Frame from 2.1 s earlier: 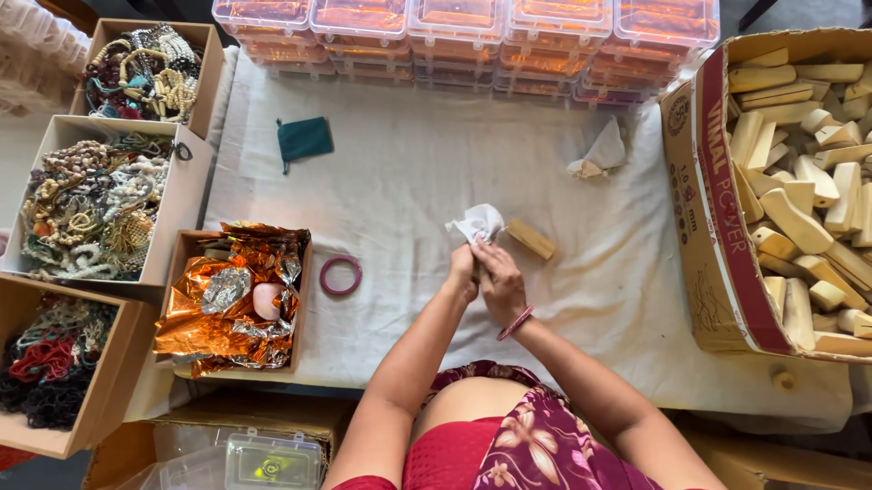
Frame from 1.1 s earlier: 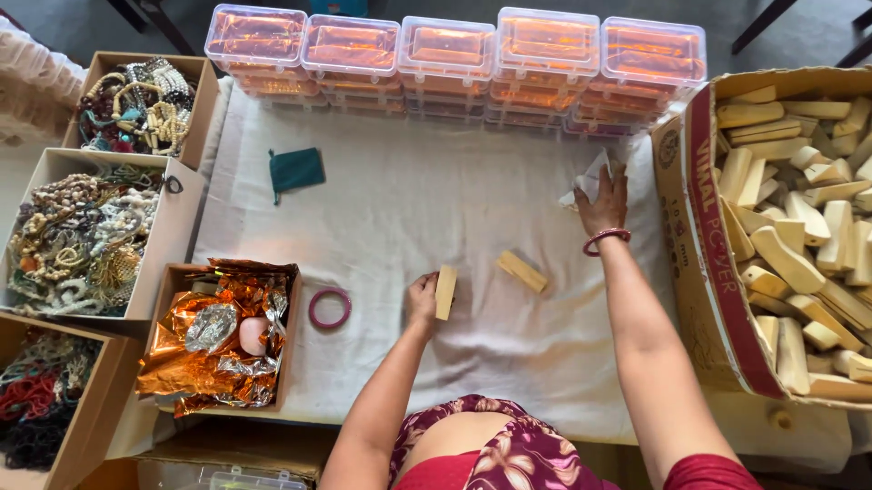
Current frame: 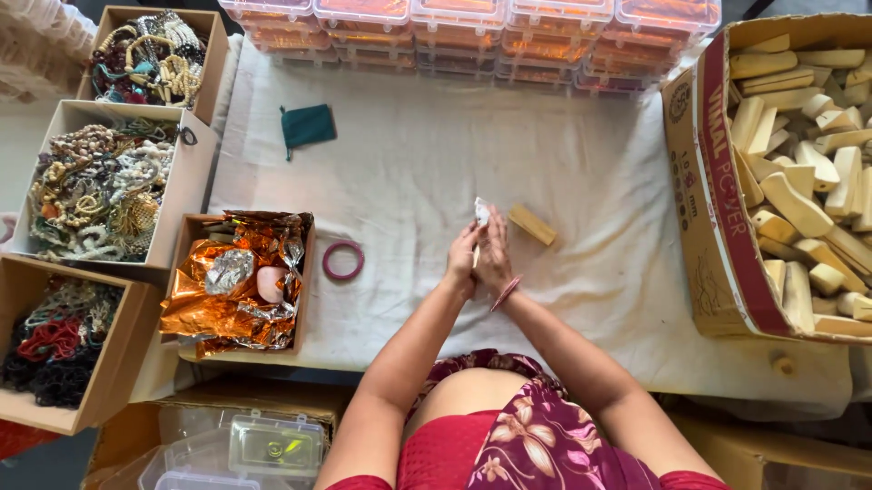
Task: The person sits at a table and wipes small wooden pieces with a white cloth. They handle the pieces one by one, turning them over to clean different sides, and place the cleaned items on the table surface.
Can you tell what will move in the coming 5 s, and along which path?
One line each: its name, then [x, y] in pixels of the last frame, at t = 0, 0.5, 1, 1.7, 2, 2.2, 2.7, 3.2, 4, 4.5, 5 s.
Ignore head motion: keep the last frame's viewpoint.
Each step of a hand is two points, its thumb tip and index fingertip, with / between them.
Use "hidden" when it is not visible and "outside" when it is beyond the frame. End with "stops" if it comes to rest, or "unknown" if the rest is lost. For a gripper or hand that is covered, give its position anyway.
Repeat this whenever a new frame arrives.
light wooden block: [477, 253] [475, 268] [481, 257] [491, 239] [495, 231] [486, 268] [486, 266] [487, 264] [486, 266] [499, 259] [498, 260]
white cloth: [482, 212] [489, 234] [473, 237] [473, 255] [460, 258] [496, 221] [466, 253] [504, 214] [491, 234] [516, 217] [519, 225]
stained white cloth: [482, 212] [507, 204] [480, 235] hidden hidden hidden hidden hidden hidden hidden hidden
left hand: [479, 228]/[484, 218] [471, 231]/[484, 231] [466, 235]/[487, 228] [479, 231]/[491, 226] [468, 231]/[490, 220] [483, 237]/[497, 233] [478, 235]/[493, 222] [487, 230]/[501, 230] [485, 232]/[500, 231] [501, 233]/[511, 236] [504, 236]/[511, 228]
right hand: [479, 233]/[486, 210] [497, 221]/[496, 203] [464, 259]/[470, 244] [476, 243]/[484, 234] [458, 264]/[458, 246] [490, 222]/[502, 210] [457, 262]/[467, 246] [501, 212]/[508, 204] [495, 223]/[502, 219] [528, 206]/[530, 205] [524, 216]/[525, 212]

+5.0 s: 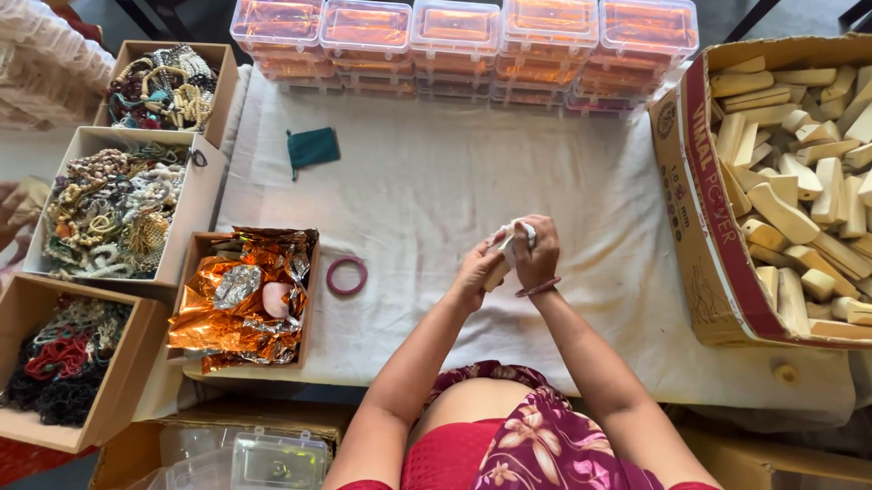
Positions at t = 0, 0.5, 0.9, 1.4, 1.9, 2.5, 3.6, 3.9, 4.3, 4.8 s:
white cloth: [515, 234] [520, 238] [508, 243] [503, 246] [486, 257] [514, 233] [482, 260] [512, 239] [507, 246] [499, 251]
left hand: [501, 245]/[508, 239] [496, 249]/[508, 251] [493, 248]/[503, 248] [486, 243]/[499, 235] [491, 244]/[505, 242] [499, 250]/[509, 249] [484, 249]/[497, 248] [500, 251]/[504, 260] stops
right hand: [519, 225]/[521, 222] [519, 244]/[524, 234] [499, 247]/[499, 238] [504, 240]/[509, 232] [484, 262]/[491, 246] [506, 234]/[509, 227] [494, 260]/[499, 247] [518, 234]/[516, 229] [511, 246]/[511, 232] [502, 257]/[503, 237]

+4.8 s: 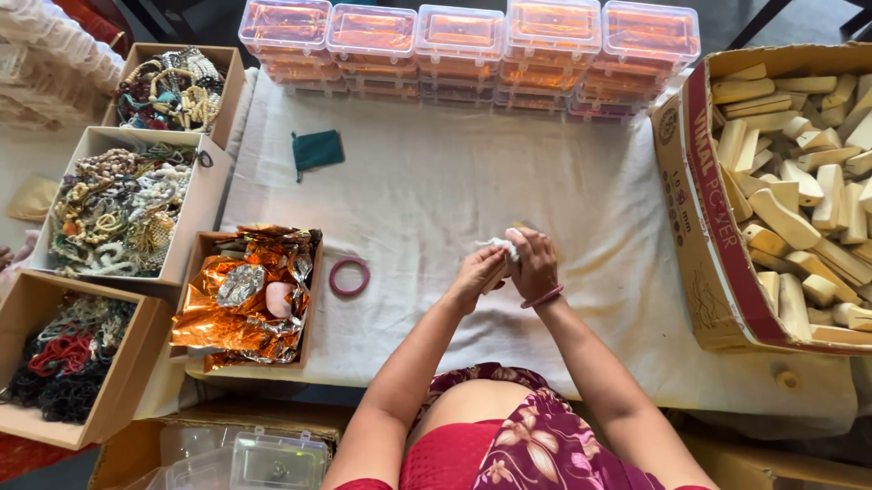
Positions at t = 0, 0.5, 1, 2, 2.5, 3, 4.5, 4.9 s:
light wooden block: [541, 240] [541, 240] [534, 236] [525, 232] [477, 251] hidden [488, 277] [487, 278]
white cloth: [501, 249] [504, 254] [512, 250] [531, 244] [500, 264] [496, 236] [502, 241] [501, 241]
left hand: [499, 254]/[505, 255] [497, 250]/[504, 241] [496, 245]/[506, 238] [494, 256]/[489, 244] [470, 234]/[465, 221] [481, 243]/[492, 227] [491, 245]/[502, 239] [490, 246]/[502, 242]
right hand: [504, 255]/[505, 235] [502, 259]/[506, 241] [508, 252]/[509, 238] [526, 258]/[535, 229] [491, 266]/[490, 249] [477, 261]/[476, 237] [498, 233]/[519, 209] [496, 234]/[513, 211]

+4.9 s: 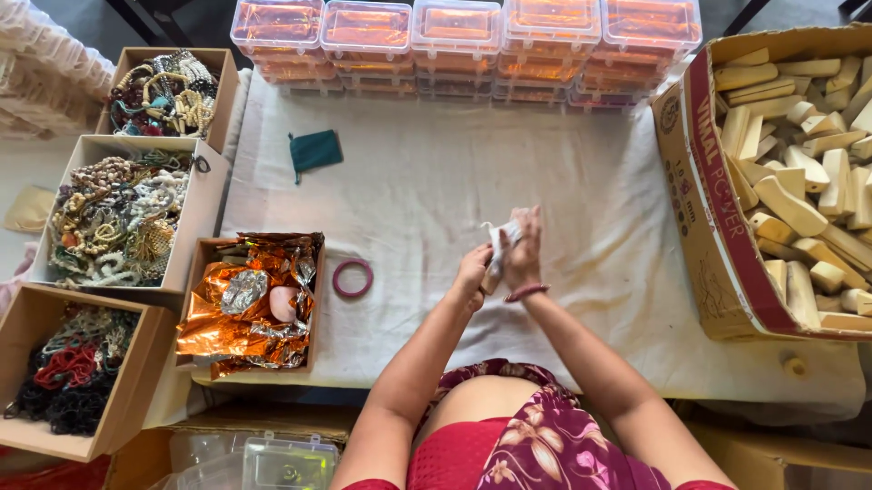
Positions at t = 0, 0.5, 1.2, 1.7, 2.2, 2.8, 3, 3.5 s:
light wooden block: [490, 279] [501, 280] hidden hidden hidden [536, 262] hidden hidden
white cloth: [503, 241] [517, 237] [510, 241] [527, 252] [549, 266] [546, 236] [518, 248] [497, 239]
left hand: [491, 246]/[503, 241] [502, 247]/[513, 248] [499, 240]/[514, 237] [505, 237]/[524, 235] [521, 261]/[533, 255] [537, 257]/[535, 252] [507, 244]/[513, 238] [496, 243]/[505, 238]
right hand: [497, 234]/[514, 210] [515, 227]/[525, 213] [490, 258]/[497, 236] [510, 263]/[514, 242] [535, 277]/[536, 259] [550, 231]/[545, 226] [523, 247]/[525, 229] [496, 247]/[502, 225]

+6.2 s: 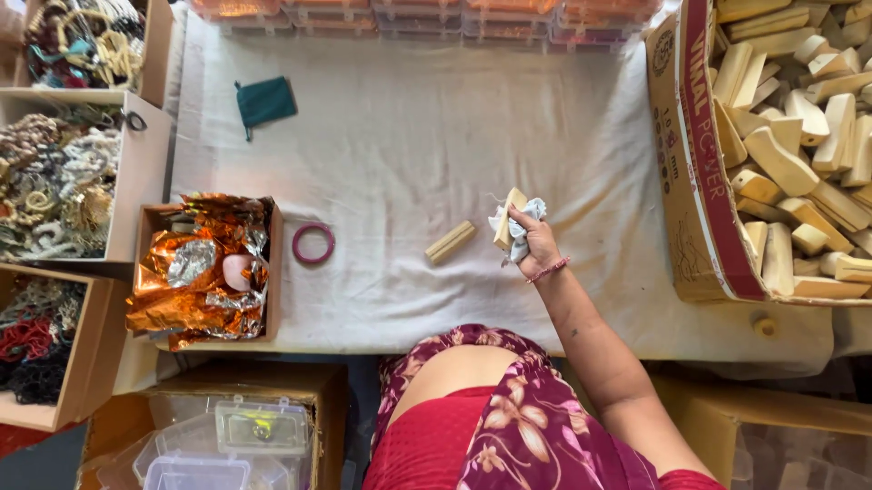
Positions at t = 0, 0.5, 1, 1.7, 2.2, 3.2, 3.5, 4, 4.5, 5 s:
light wooden block: [450, 242] [450, 242] [450, 242] hidden hidden hidden hidden hidden [461, 233] [435, 214]
light wooden block: [510, 218] [511, 220] [496, 226] [484, 177] [473, 214] [446, 203] [437, 199] [437, 199] [437, 199] [428, 233]
white cloth: [520, 231] [520, 231] [510, 235] [526, 163] [484, 169] [508, 176] [507, 196] [476, 186] [524, 177] [520, 187]
right hand: [512, 207]/[509, 204] [512, 210]/[508, 206] [500, 216]/[494, 215] [505, 153]/[508, 146] [487, 173]/[491, 145] [515, 172]/[516, 163] [510, 191]/[516, 177] [478, 201]/[483, 171] [483, 190]/[478, 163] [446, 216]/[450, 199]

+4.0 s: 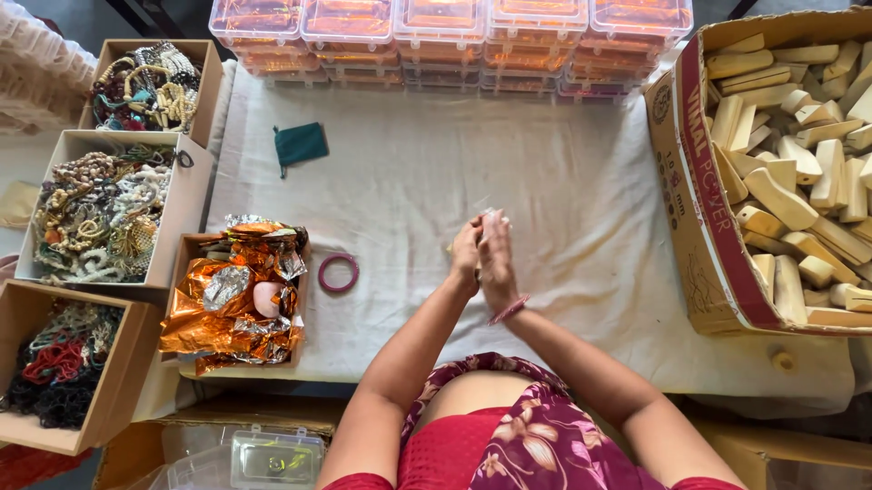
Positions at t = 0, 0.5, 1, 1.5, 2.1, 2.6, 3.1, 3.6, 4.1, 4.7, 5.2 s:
light wooden block: hidden [475, 271] [450, 253] [470, 256] [477, 255] [483, 254] [478, 253] [475, 248] [480, 247] [500, 230] [478, 238]
light wooden block: [454, 245] [454, 245] [450, 264] [458, 252] [464, 246] [468, 241] [455, 244] [462, 242] [467, 241] [491, 229] [467, 229]
white cloth: [490, 225] [534, 219] [531, 227] [531, 227] [480, 246] [511, 233] [500, 235] [490, 240] [500, 244] [449, 266] [491, 221]
stained white cloth: hidden [572, 201] [572, 201] [572, 201] [502, 233] [533, 231] [534, 239] [530, 237] [537, 241] [459, 244] [504, 213]
left hand: [486, 229]/[496, 220] [468, 255]/[472, 245] [443, 253]/[435, 242] [464, 273]/[462, 244] [478, 276]/[460, 230] [476, 276]/[456, 231] [477, 273]/[460, 229] [478, 256]/[462, 225] [478, 262]/[465, 225] [486, 246]/[479, 217] [475, 258]/[468, 219]
right hand: [493, 239]/[496, 212] [496, 230]/[490, 205] [461, 254]/[464, 239] [476, 272]/[474, 243] [483, 260]/[476, 246] [496, 252]/[496, 240] [494, 254]/[495, 240] [491, 254]/[487, 242] [500, 259]/[493, 242] [441, 293]/[452, 263] [494, 254]/[493, 233]

